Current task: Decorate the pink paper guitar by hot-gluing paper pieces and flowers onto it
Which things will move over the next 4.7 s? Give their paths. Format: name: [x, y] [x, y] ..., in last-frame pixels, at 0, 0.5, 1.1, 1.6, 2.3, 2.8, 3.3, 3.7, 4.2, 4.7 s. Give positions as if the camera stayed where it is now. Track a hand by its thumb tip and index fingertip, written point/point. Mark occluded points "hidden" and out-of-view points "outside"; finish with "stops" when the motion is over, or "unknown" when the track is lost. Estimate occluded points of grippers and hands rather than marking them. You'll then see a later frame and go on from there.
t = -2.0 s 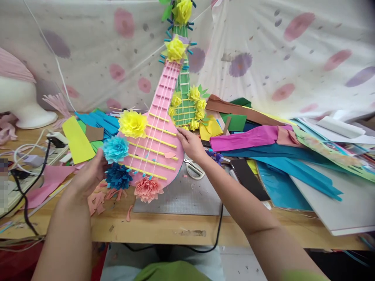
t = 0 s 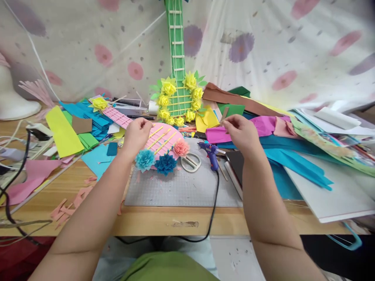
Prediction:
purple hot glue gun: [210, 152] [211, 152] [211, 146] [206, 143] [208, 144] [207, 144] [212, 134] [191, 126] [188, 127] [185, 128]
left hand: [150, 124]/[151, 128] [173, 115]/[175, 121] [150, 122]/[149, 127] [167, 134]/[165, 129] [169, 133]/[162, 128] [167, 132]/[163, 130] [170, 123]/[170, 124] [174, 129]/[177, 128] [177, 139]/[174, 138] [173, 135]/[168, 137]
right hand: [222, 123]/[220, 125] [216, 155]/[215, 146] [204, 150]/[207, 153] [199, 146]/[200, 149] [201, 147]/[202, 149] [200, 147]/[201, 151] [200, 137]/[203, 137] [173, 131]/[182, 128] [175, 140]/[183, 132] [170, 139]/[179, 133]

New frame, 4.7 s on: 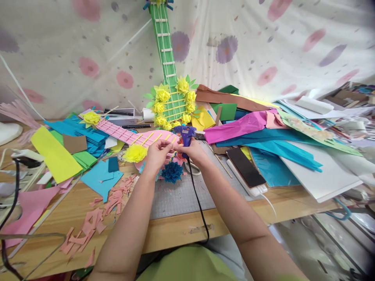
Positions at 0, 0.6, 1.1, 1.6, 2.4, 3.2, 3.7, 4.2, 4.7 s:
purple hot glue gun: [187, 134] [186, 136] [197, 139] [192, 145] [191, 144] [203, 143] [206, 146] stops
tiny blue paper piece: hidden hidden [165, 146] [165, 147] [166, 148] [161, 147] [161, 143] [165, 146] [174, 153]
left hand: [176, 143]/[171, 145] [176, 147]/[171, 147] [169, 146]/[165, 147] [166, 147]/[163, 148] [166, 146]/[163, 148] [163, 148]/[159, 145] [164, 147]/[159, 142] [167, 150]/[164, 145] [173, 155]/[173, 154]
right hand: [174, 148]/[181, 140] [174, 150]/[181, 141] [188, 144]/[192, 150] [186, 151]/[188, 153] [185, 150]/[187, 152] [199, 146]/[203, 148] [181, 157]/[179, 140] [180, 154]/[175, 143] [183, 152]/[180, 142]

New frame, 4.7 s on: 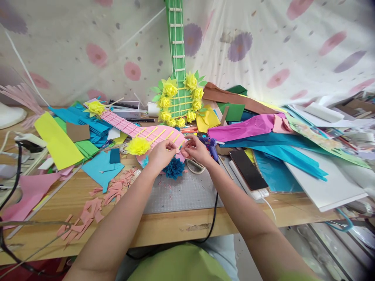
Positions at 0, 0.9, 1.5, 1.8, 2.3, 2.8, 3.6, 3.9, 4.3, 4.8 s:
left hand: [176, 151]/[176, 150] [173, 154]/[173, 152] [182, 157]/[181, 158] [181, 155]/[180, 157] [184, 155]/[181, 156] [185, 155]/[181, 154] [173, 148]/[172, 139] [168, 145]/[165, 139] [159, 138]/[159, 136] [171, 138]/[169, 137]
right hand: [186, 149]/[184, 138] [182, 155]/[181, 142] [183, 151]/[187, 138] [184, 151]/[187, 139] [184, 151]/[185, 139] [185, 151]/[187, 140] [183, 156]/[186, 137] [182, 153]/[183, 137] [188, 150]/[191, 138] [212, 155]/[211, 158]

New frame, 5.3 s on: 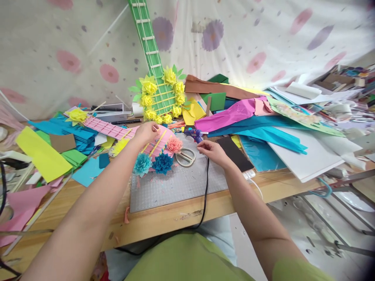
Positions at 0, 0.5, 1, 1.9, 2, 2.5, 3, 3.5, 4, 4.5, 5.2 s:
purple hot glue gun: [195, 134] [195, 134] [195, 134] [194, 134] [198, 132] [189, 137] [185, 140] [184, 139] [187, 135] [198, 138] [199, 140]
left hand: [159, 133]/[158, 131] [156, 140]/[156, 141] [153, 135]/[152, 135] [160, 144]/[157, 141] [161, 143]/[159, 145] [162, 146]/[159, 146] [162, 147]/[161, 149] [161, 147]/[161, 149] [163, 147]/[162, 148] [159, 144]/[159, 146] [159, 145]/[153, 142]
right hand: [197, 148]/[197, 149] [175, 146]/[175, 147] [199, 145]/[200, 145] [192, 140]/[196, 142] [194, 136]/[197, 137] [185, 144]/[189, 146] [180, 146]/[181, 145] [179, 146]/[180, 145] [183, 139]/[186, 146] [193, 142]/[198, 143] [172, 154]/[169, 137]

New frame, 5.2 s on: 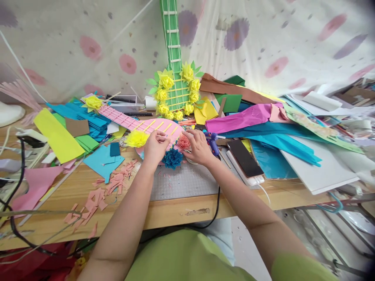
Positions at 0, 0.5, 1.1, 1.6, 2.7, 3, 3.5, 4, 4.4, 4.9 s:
tiny blue paper piece: [169, 138] [174, 141] [178, 141] hidden [178, 140] [177, 140] [176, 140] [175, 140] [177, 140] hidden
left hand: [170, 140]/[165, 136] [173, 142]/[168, 140] [175, 143]/[173, 142] [174, 140]/[170, 135] [175, 144]/[175, 144] [171, 142]/[171, 142] [170, 141]/[170, 140] [173, 143]/[173, 144] [176, 143]/[176, 140] [178, 143]/[172, 135]
right hand: [181, 150]/[181, 132] [179, 147]/[177, 133] [182, 142]/[183, 130] [183, 142]/[181, 132] [182, 142]/[182, 142] [194, 135]/[194, 135] [203, 140]/[201, 140] [180, 144]/[178, 133] [183, 141]/[184, 132] [183, 142]/[184, 131]

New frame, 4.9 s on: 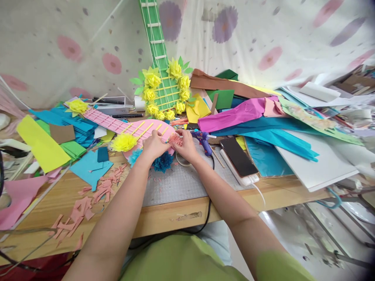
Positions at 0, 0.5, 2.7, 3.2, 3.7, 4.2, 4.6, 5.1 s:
right hand: [174, 143]/[175, 132] [174, 143]/[174, 132] [174, 148]/[171, 133] [177, 146]/[177, 134] [195, 149]/[193, 146] [202, 149]/[207, 144] [197, 142]/[201, 141] [192, 138]/[193, 142]

